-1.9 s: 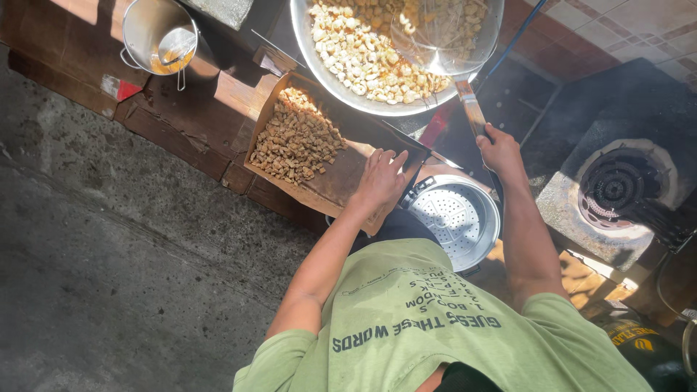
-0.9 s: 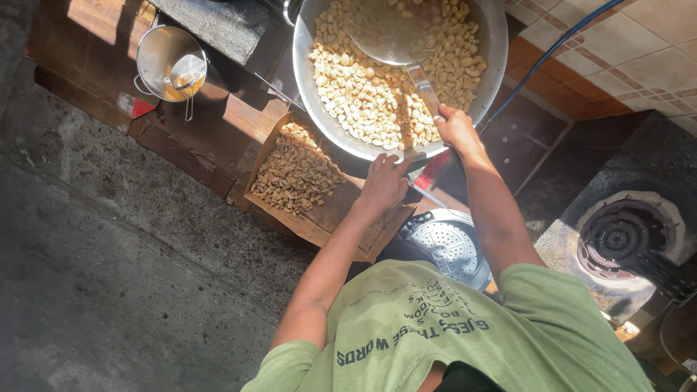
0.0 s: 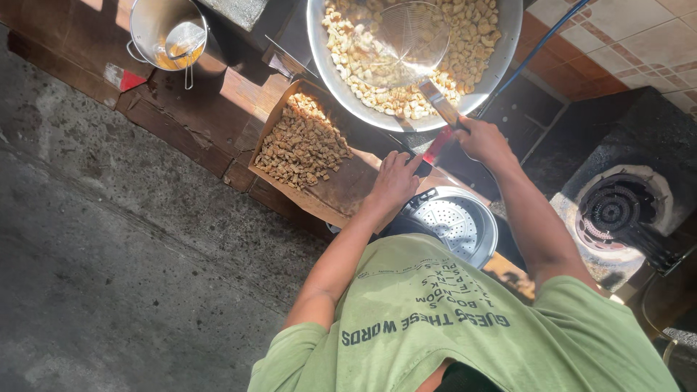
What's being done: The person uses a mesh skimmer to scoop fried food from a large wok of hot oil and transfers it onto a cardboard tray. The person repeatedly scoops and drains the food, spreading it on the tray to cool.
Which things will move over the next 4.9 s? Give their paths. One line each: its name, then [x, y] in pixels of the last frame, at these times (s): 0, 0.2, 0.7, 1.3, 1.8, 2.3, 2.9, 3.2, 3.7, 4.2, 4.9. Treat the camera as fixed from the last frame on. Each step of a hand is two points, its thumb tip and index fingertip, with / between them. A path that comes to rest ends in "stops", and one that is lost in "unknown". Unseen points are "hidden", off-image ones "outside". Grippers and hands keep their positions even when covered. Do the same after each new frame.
wire mesh skimmer with long handle: [426, 85] [434, 101] [458, 105] [491, 90] [467, 35] [433, 27] [426, 68] [421, 74] [450, 93] [458, 86] [456, 55]
left hand: [414, 179]/[419, 155] [416, 178]/[419, 153] [426, 180]/[432, 157] [434, 179]/[445, 159] [428, 159]/[436, 134] [420, 163]/[426, 138] [406, 174]/[410, 149] [407, 179]/[411, 154] [417, 175]/[423, 150] [422, 177]/[431, 152] [412, 171]/[419, 146]
right hand: [457, 136]/[461, 120] [467, 152]/[471, 132] [488, 152]/[494, 135] [506, 148]/[516, 134] [485, 100]/[493, 87] [457, 82]/[464, 66] [462, 123]/[464, 107] [452, 124]/[457, 107] [478, 143]/[483, 125] [481, 144]/[490, 129] [475, 119]/[484, 107]

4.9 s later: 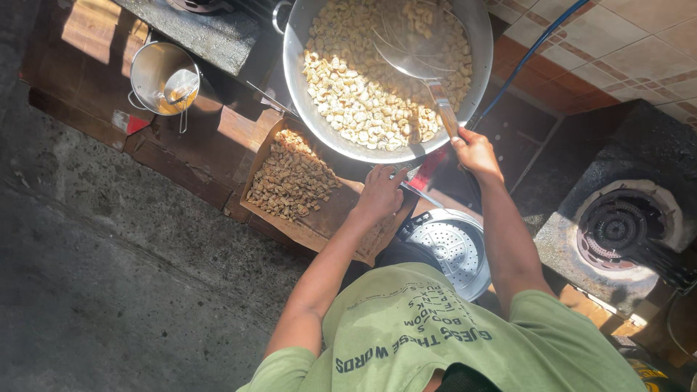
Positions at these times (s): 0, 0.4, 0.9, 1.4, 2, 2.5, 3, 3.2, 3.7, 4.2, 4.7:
wire mesh skimmer with long handle: [432, 83] [414, 99] [405, 107] [400, 111] [446, 34] [423, 70] [412, 90] [402, 97] [403, 58] [402, 23] [408, 74]
left hand: [399, 192]/[405, 168] [400, 191]/[405, 167] [404, 195]/[408, 171] [389, 205]/[390, 183] [385, 194]/[387, 170] [384, 197]/[388, 174] [386, 196]/[389, 173] [385, 198]/[388, 174] [372, 185]/[372, 160] [374, 188]/[375, 164] [379, 191]/[382, 166]
right hand: [455, 140]/[463, 128] [446, 150]/[452, 136] [438, 152]/[440, 135] [413, 160]/[414, 159] [475, 110]/[487, 102] [441, 127]/[452, 120] [442, 155]/[447, 158] [431, 148]/[434, 154] [445, 108]/[459, 100] [452, 56]/[455, 46] [458, 129]/[471, 125]

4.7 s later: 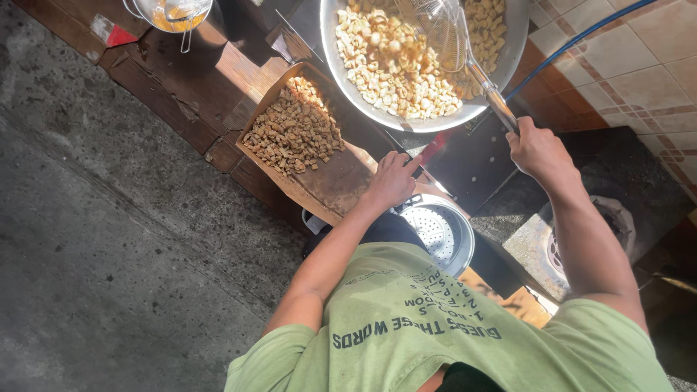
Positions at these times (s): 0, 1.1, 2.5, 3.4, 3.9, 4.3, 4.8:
wire mesh skimmer with long handle: [473, 65] [525, 70] [449, 87] [456, 126] [440, 105] [418, 95] [449, 124]
left hand: [410, 182]/[418, 157] [443, 206]/[452, 180] [433, 197]/[416, 154] [397, 208]/[401, 176] [367, 188]/[381, 158] [353, 185]/[359, 143] [368, 208]/[382, 174]
right hand: [511, 136]/[523, 135] [493, 153]/[504, 151] [424, 136]/[426, 140] [412, 164]/[417, 169] [395, 142]/[400, 148] [374, 132]/[374, 138] [398, 157]/[404, 165]

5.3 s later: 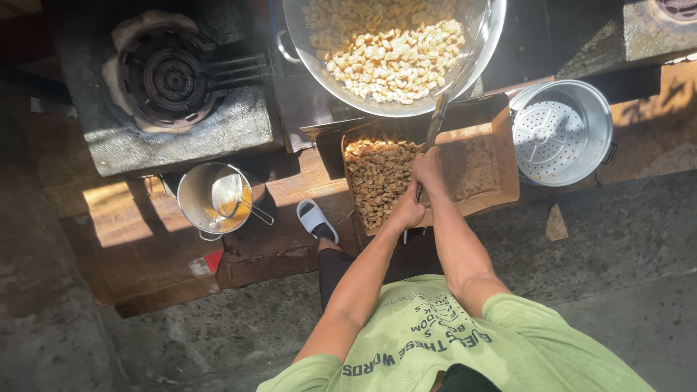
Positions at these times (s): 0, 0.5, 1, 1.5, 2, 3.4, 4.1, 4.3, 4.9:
wire mesh skimmer with long handle: [444, 96] [418, 90] [408, 90] [453, 94] [437, 135] [418, 123] [389, 152] [395, 151] [406, 155]
left hand: [422, 203]/[416, 169] [399, 200]/[397, 168] [394, 200]/[380, 161] [412, 216]/[413, 187] [369, 217]/[379, 183] [376, 243]/[377, 209] [359, 264]/[359, 227] [355, 235]/[360, 207] [348, 215]/[349, 187]
right hand: [419, 151]/[429, 149] [397, 145]/[406, 145] [388, 144]/[389, 148] [420, 159]/[431, 158] [392, 170]/[397, 174] [382, 186]/[390, 184] [363, 216]/[366, 218] [378, 215]/[386, 211] [396, 224]/[409, 219]

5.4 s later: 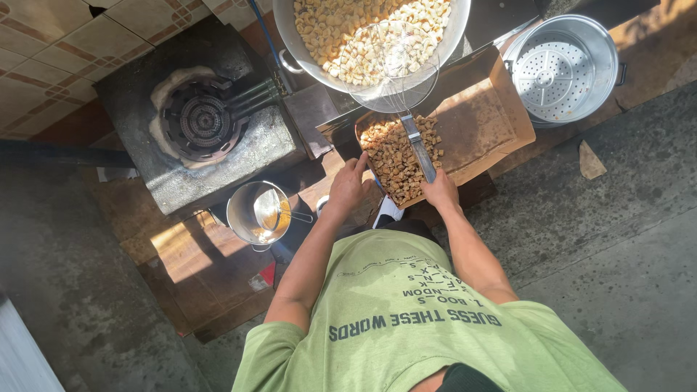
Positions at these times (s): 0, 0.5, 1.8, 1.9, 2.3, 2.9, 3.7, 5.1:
wire mesh skimmer with long handle: [405, 115] [408, 109] [410, 108] [411, 108] [411, 107] [415, 84] [426, 39] [381, 29]
left hand: [370, 181]/[364, 151] [372, 185]/[369, 157] [380, 178]/[378, 148] [380, 177]/[378, 148] [371, 180]/[371, 156] [381, 175]/[377, 147] [368, 143]/[368, 114] [356, 140]/[353, 115]
right hand: [423, 182]/[436, 176] [428, 177]/[441, 162] [423, 169]/[436, 149] [424, 169]/[436, 148] [428, 168]/[436, 148] [430, 143]/[437, 130] [437, 92]/[444, 83] [411, 83]/[408, 67]

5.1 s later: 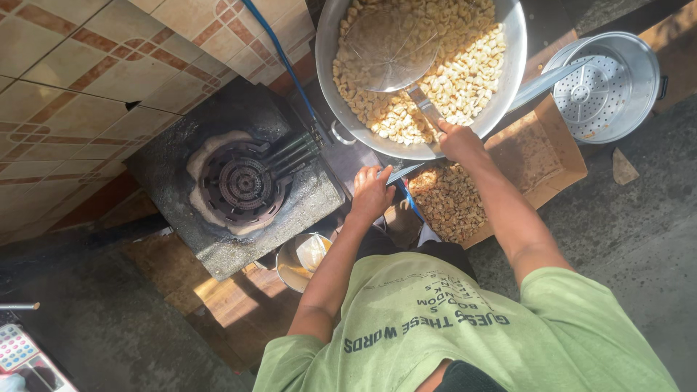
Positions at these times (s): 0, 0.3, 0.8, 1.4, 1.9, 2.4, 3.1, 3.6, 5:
wire mesh skimmer with long handle: [413, 89] [414, 108] [403, 112] [418, 110] [437, 98] [420, 94] [372, 67] [341, 44] [324, 118]
left hand: [392, 191]/[389, 168] [393, 190]/[388, 168] [403, 191]/[399, 169] [414, 193]/[407, 173] [418, 188]/[407, 169] [426, 184]/[414, 166] [412, 176]/[398, 161] [409, 156]/[393, 140] [396, 166]/[377, 157]
right hand: [444, 137]/[440, 121] [447, 146]/[443, 134] [440, 153]/[440, 137] [470, 142]/[467, 120] [496, 122]/[490, 100] [469, 112]/[463, 94] [417, 86]/[417, 68] [386, 61]/[386, 45] [371, 110]/[363, 100]

